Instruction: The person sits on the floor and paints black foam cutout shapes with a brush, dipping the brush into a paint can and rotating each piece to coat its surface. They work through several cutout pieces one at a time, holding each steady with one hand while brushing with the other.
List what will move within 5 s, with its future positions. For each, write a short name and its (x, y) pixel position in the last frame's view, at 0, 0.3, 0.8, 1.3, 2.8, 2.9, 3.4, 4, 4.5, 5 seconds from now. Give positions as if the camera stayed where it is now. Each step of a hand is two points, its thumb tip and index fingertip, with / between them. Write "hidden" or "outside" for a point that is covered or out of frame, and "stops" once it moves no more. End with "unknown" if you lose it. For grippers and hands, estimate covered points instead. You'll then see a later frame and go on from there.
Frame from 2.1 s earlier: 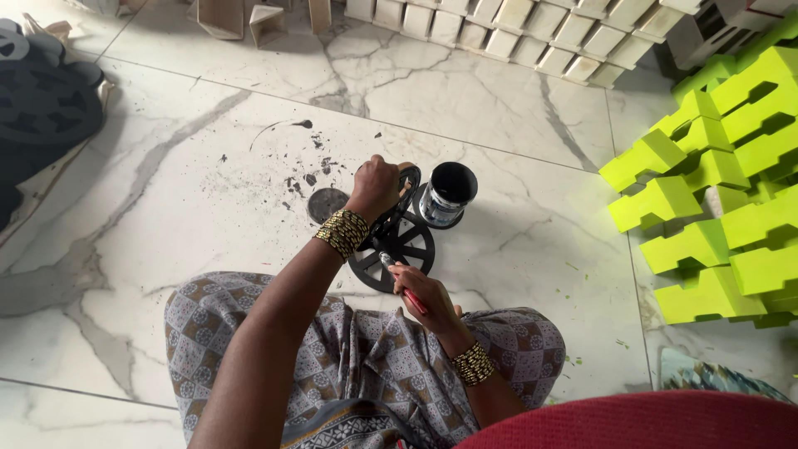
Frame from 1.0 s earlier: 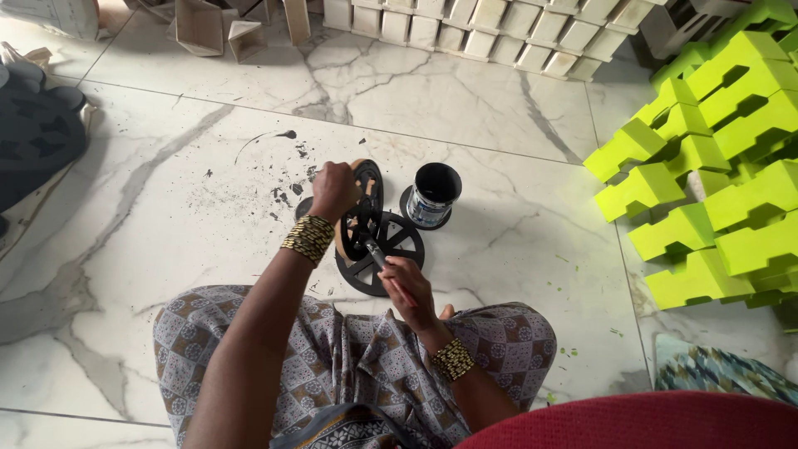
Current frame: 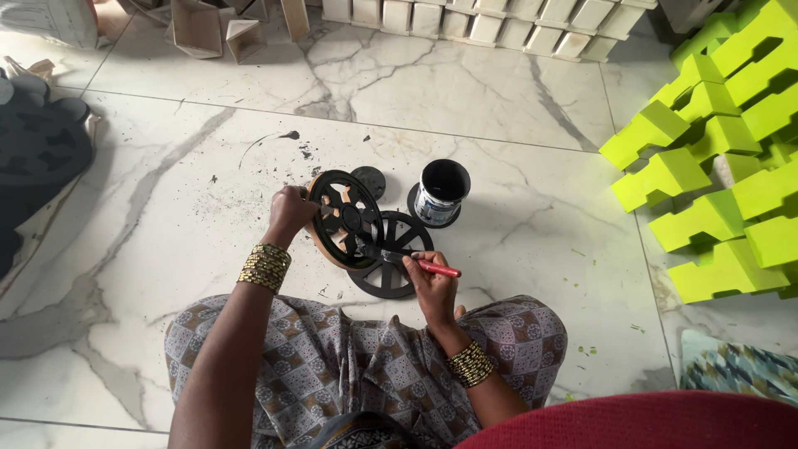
red-handled paintbrush: (413, 261) (419, 256) (408, 259) (413, 262) (463, 237) (474, 235) (509, 203) (498, 223) (484, 216) (471, 207)
black cutout wheel with tan edge: (344, 220) (345, 222) (342, 225) (341, 229) (368, 242) (367, 243) (362, 248) (352, 255) (351, 251) (336, 232)
left hand: (318, 203)/(308, 198) (317, 210)/(307, 205) (313, 217)/(299, 215) (307, 223)/(298, 221) (338, 229)/(328, 206) (335, 222)/(324, 205) (309, 256)/(307, 253) (305, 252)/(306, 248) (305, 251)/(305, 248) (431, 253)/(401, 190)
right hand: (408, 259)/(413, 258) (419, 251)/(422, 254) (404, 254)/(411, 256) (409, 257)/(417, 260) (461, 241)/(471, 239) (474, 237)/(483, 233) (514, 200)/(529, 198) (493, 223)/(503, 219) (477, 215)/(481, 214) (463, 207)/(470, 205)

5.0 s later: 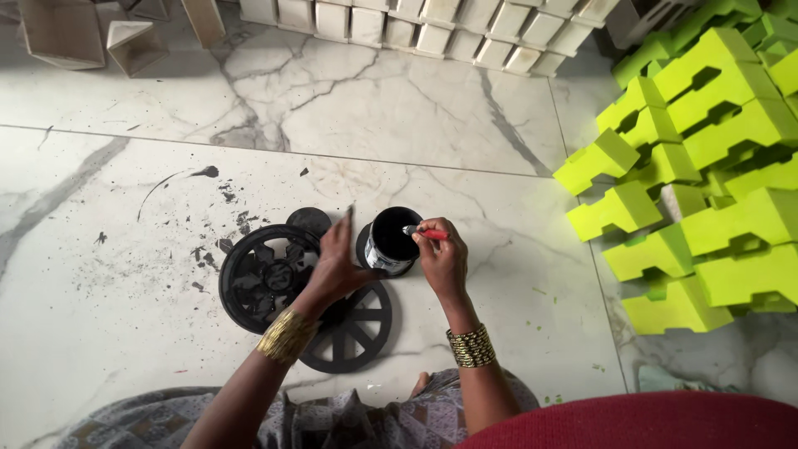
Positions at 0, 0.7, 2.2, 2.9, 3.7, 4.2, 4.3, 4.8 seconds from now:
red-handled paintbrush: (424, 232) (415, 255) (444, 236) (448, 208) (471, 205) (489, 223) stops
black cutout wheel with tan edge: (274, 278) (274, 278) (274, 278) (275, 257) (271, 271) stops
left hand: (383, 280)/(346, 212) (396, 292)/(369, 222) (397, 254)/(358, 191) (266, 247)/(229, 229) (224, 270)/(212, 267) (276, 271)/(268, 273) (280, 274)/(273, 275) (283, 279)/(290, 281)
right hand: (416, 232)/(423, 230) (401, 253)/(406, 249) (439, 240)/(444, 237) (448, 206)/(457, 204) (474, 205)/(485, 207) (489, 226)/(505, 225) (481, 226)/(495, 222) (479, 229)/(493, 227)

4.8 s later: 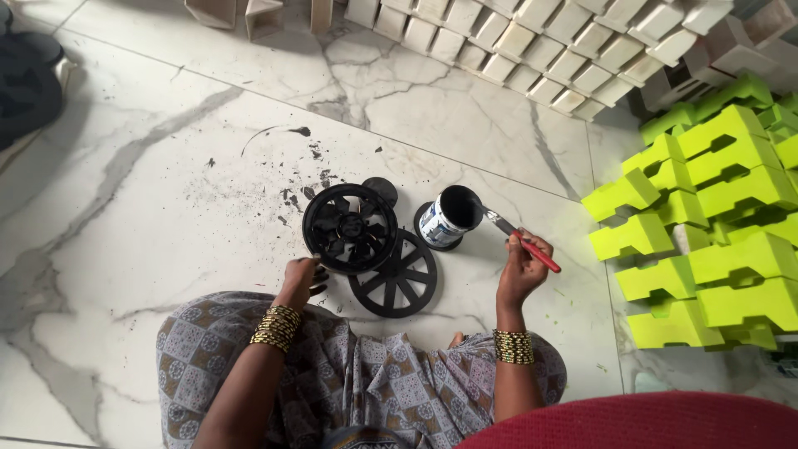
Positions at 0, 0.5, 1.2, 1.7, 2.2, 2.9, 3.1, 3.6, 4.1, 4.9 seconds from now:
red-handled paintbrush: (519, 237) (500, 232) (491, 229) (495, 235) (495, 234) (430, 256) (415, 258) (416, 256) (421, 255) (399, 266)
black cutout wheel with tan edge: (349, 227) (347, 220) (361, 217) (357, 223) (360, 223) (353, 217) (357, 217) (362, 217) stops
left hand: (320, 253)/(325, 257) (323, 244)/(309, 238) (318, 202)/(313, 184) (320, 204)/(316, 183) (333, 198)/(333, 178) (328, 187)/(324, 173) (337, 186)/(332, 174) (343, 185)/(342, 174) stops
right hand: (513, 239)/(525, 239) (502, 232)/(511, 234) (494, 228)/(504, 229) (510, 240)/(515, 246) (512, 240)/(513, 245) (433, 255)/(441, 253) (416, 260)/(427, 257) (416, 260)/(428, 258) (422, 259)/(432, 257) (400, 272)/(407, 275)

